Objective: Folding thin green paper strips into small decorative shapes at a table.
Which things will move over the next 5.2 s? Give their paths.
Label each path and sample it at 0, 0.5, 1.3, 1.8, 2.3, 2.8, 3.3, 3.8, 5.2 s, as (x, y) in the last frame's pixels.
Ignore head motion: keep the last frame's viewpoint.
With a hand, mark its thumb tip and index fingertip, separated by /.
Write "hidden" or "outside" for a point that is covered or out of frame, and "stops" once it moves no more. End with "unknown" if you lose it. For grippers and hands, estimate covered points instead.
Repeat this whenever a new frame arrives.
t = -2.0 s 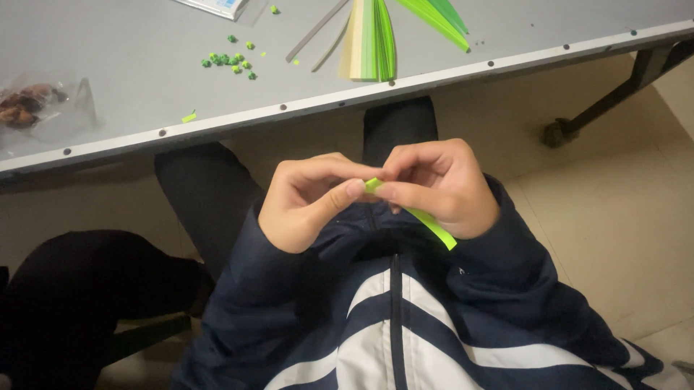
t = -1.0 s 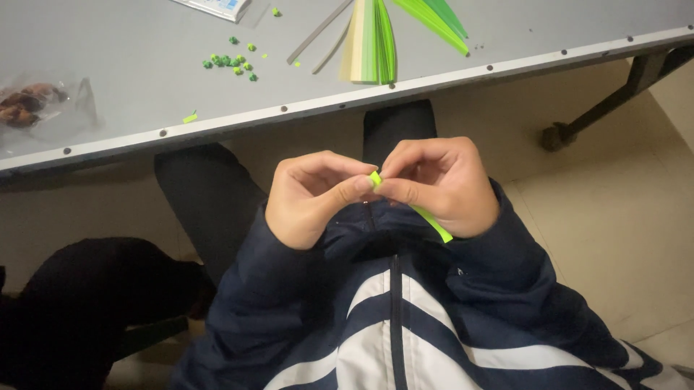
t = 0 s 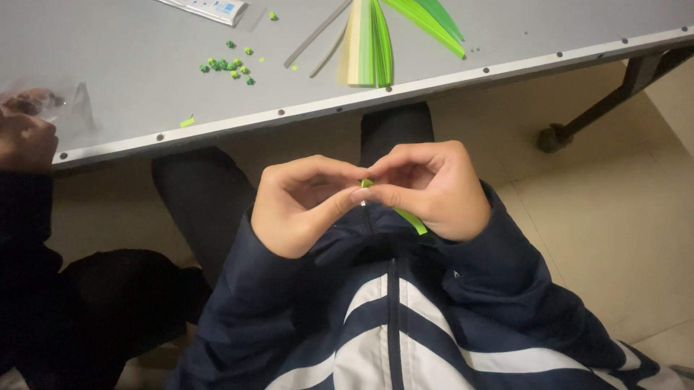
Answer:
left hand: (368, 193)/(369, 170) (363, 186)/(366, 168) (367, 165)/(366, 159) (362, 166)/(361, 156) (370, 183)/(374, 172) (361, 192)/(369, 173) (363, 201)/(366, 181) (355, 185)/(357, 172) (356, 177)/(356, 164)
right hand: (362, 195)/(365, 175) (366, 191)/(365, 178) (363, 184)/(364, 174) (363, 181)/(366, 176) (367, 178)/(377, 167) (364, 188)/(364, 189) (367, 190)/(363, 196) (365, 189)/(360, 191) (363, 181)/(359, 182)

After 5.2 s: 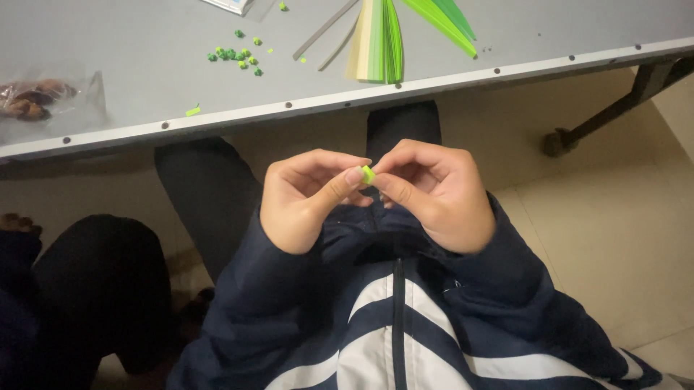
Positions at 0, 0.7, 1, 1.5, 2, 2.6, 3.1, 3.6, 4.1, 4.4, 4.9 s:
lime green paper strip folded into a star: (368, 174) (364, 172) (363, 179) (371, 190) (367, 190) (367, 189) (368, 189) (370, 190) (366, 178) (361, 170) (360, 169)
left hand: (366, 173)/(367, 160) (364, 162)/(365, 161) (364, 166)/(367, 167) (368, 180)/(382, 179) (370, 198)/(371, 171) (362, 187)/(364, 172) (375, 189)/(378, 172) (374, 186)/(383, 173) (372, 185)/(374, 170) (358, 165)/(360, 158) (358, 161)/(360, 150)
right hand: (373, 177)/(370, 178) (368, 177)/(372, 167) (371, 181)/(373, 173) (375, 186)/(390, 181) (372, 184)/(374, 194) (374, 188)/(370, 191) (375, 183)/(376, 189) (376, 185)/(378, 188) (366, 177)/(373, 180) (369, 172)/(369, 173) (371, 172)/(369, 166)

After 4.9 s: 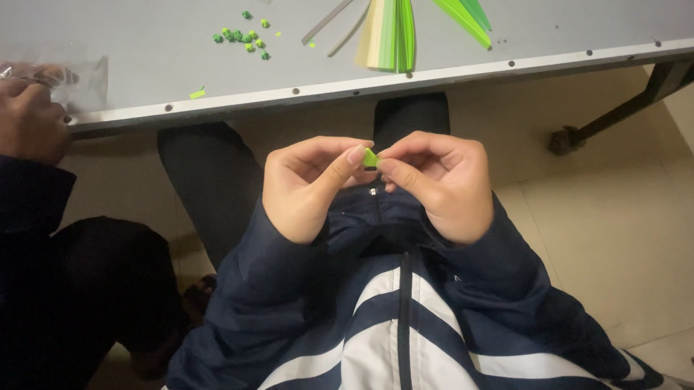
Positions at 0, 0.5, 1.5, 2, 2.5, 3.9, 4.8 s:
lime green paper strip folded into a star: (370, 159) (376, 167) (381, 175) (375, 168) (369, 161) (389, 183) (391, 185)
left hand: (369, 151)/(371, 140) (381, 164)/(386, 156) (379, 169)/(387, 169) (379, 167)/(384, 155) (370, 155)/(372, 131) (383, 195)/(379, 188) (382, 187)/(372, 195)
right hand: (381, 163)/(380, 157) (380, 165)/(381, 165) (382, 175)/(385, 174) (372, 176)/(383, 168) (376, 169)/(381, 146) (380, 186)/(394, 176) (380, 184)/(400, 180)

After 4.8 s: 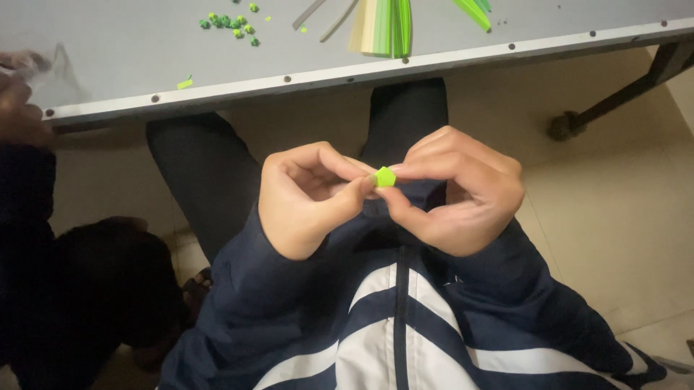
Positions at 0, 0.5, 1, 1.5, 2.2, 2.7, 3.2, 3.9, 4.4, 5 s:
lime green paper strip folded into a star: (385, 178) (382, 179) (394, 187) (395, 182) (393, 190) (383, 179) (384, 177) (396, 178) (395, 183) (396, 185)
left hand: (375, 180)/(366, 188) (373, 184)/(371, 186) (381, 202)/(384, 169) (385, 181)/(387, 186) (379, 189)/(384, 194) (376, 177)/(373, 186) (380, 177)/(375, 182) (367, 172)/(368, 166) (379, 184)/(379, 184) (376, 181)/(376, 187)
right hand: (373, 176)/(394, 172) (375, 177)/(387, 171) (384, 184)/(403, 175) (385, 180)/(402, 174) (377, 192)/(391, 176) (374, 181)/(383, 168) (376, 178)/(384, 168) (389, 184)/(402, 171) (390, 187)/(400, 177) (389, 194)/(397, 178)

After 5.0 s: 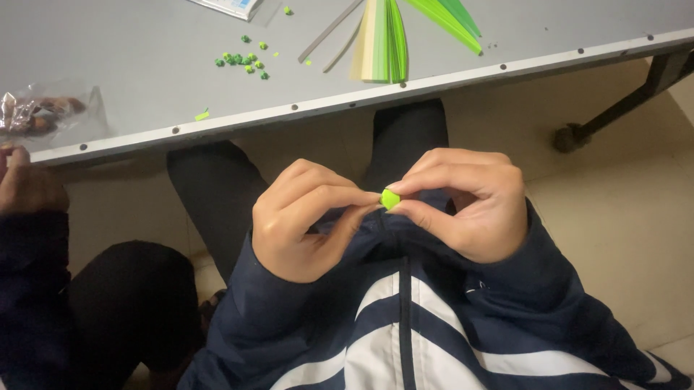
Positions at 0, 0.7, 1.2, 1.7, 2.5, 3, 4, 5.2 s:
lime green paper strip folded into a star: (390, 199) (388, 204) (391, 207) (395, 217) (397, 213) (390, 212) stops
left hand: (373, 197)/(372, 202) (368, 197)/(371, 206) (374, 203)/(375, 208) (378, 214)/(377, 217) (382, 215)/(383, 214) (381, 211)/(377, 213) (378, 215)/(376, 218) (381, 212)/(379, 219)
right hand: (385, 208)/(392, 193) (382, 212)/(389, 197) (387, 216)/(390, 199) (389, 227)/(388, 204) (386, 230)/(401, 205) (380, 229)/(396, 206) (400, 236)/(400, 213) (394, 236)/(402, 217)

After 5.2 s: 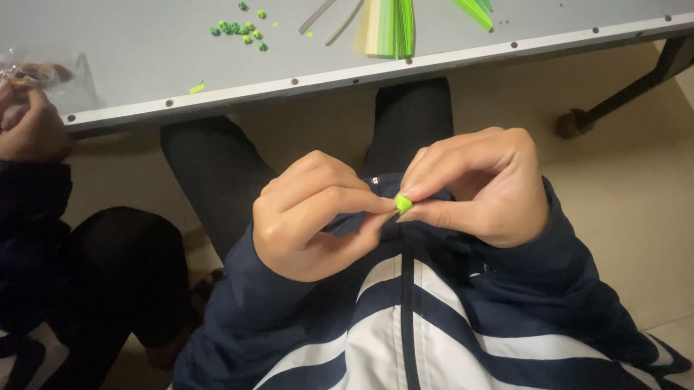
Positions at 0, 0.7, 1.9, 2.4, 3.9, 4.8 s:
lime green paper strip folded into a star: (403, 204) (407, 203) (405, 215) (411, 206) outside outside
left hand: (390, 197)/(388, 205) (391, 205)/(391, 205) (391, 211)/(388, 213) (395, 207)/(392, 208) (377, 77)/(377, 74) (414, 59)/(410, 29)
right hand: (403, 223)/(412, 203) (398, 229)/(411, 201) (404, 232)/(395, 207) (399, 235)/(407, 206) (418, 18)/(425, 14) (413, 28)/(421, 26)

